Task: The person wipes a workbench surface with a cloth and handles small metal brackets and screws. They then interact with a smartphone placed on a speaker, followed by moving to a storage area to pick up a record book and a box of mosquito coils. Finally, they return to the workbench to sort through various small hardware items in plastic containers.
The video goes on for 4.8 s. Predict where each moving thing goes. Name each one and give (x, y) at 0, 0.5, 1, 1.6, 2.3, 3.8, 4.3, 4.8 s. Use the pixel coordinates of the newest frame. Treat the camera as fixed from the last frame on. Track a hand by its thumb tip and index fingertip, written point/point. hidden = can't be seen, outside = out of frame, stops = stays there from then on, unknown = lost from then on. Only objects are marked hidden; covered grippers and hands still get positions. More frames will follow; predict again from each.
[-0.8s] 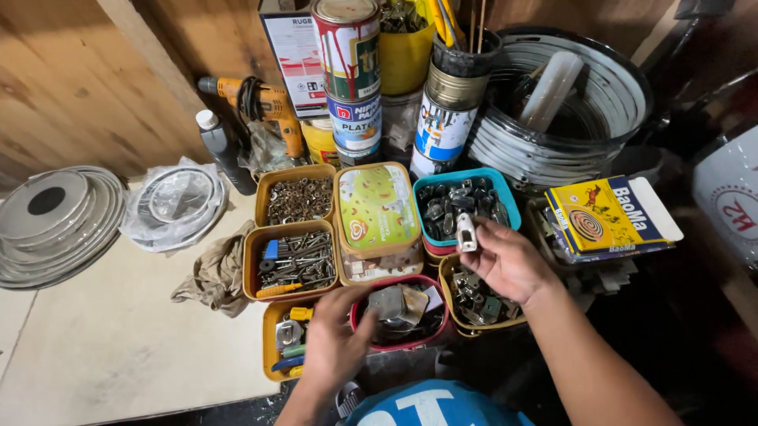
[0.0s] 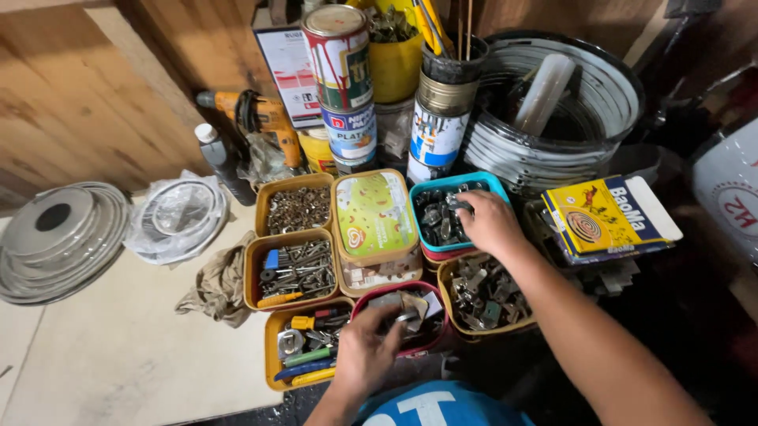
small bunch of metal brackets: (403, 317) (395, 272) (396, 279) (424, 308) (385, 321) (372, 314) stops
left hand: (402, 323)/(400, 307) (406, 274)/(407, 260) (406, 279)/(405, 267) (427, 318)/(419, 303) (388, 332)/(378, 317) (371, 322)/(365, 311) stops
right hand: (459, 211)/(458, 195) (461, 217)/(457, 197) (464, 240)/(451, 227) (436, 326)/(432, 296) (475, 225)/(479, 207) (484, 206)/(487, 198) (486, 204)/(488, 192) (444, 232)/(441, 225)

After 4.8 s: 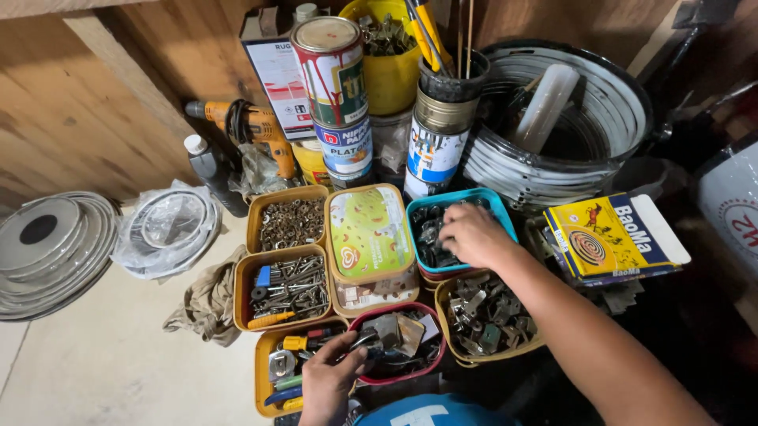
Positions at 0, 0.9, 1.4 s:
left hand: (366, 349)/(357, 334) (353, 346)/(348, 333) (349, 347)/(343, 332)
right hand: (443, 250)/(440, 242) (429, 247)/(420, 224) (461, 223)/(447, 197)

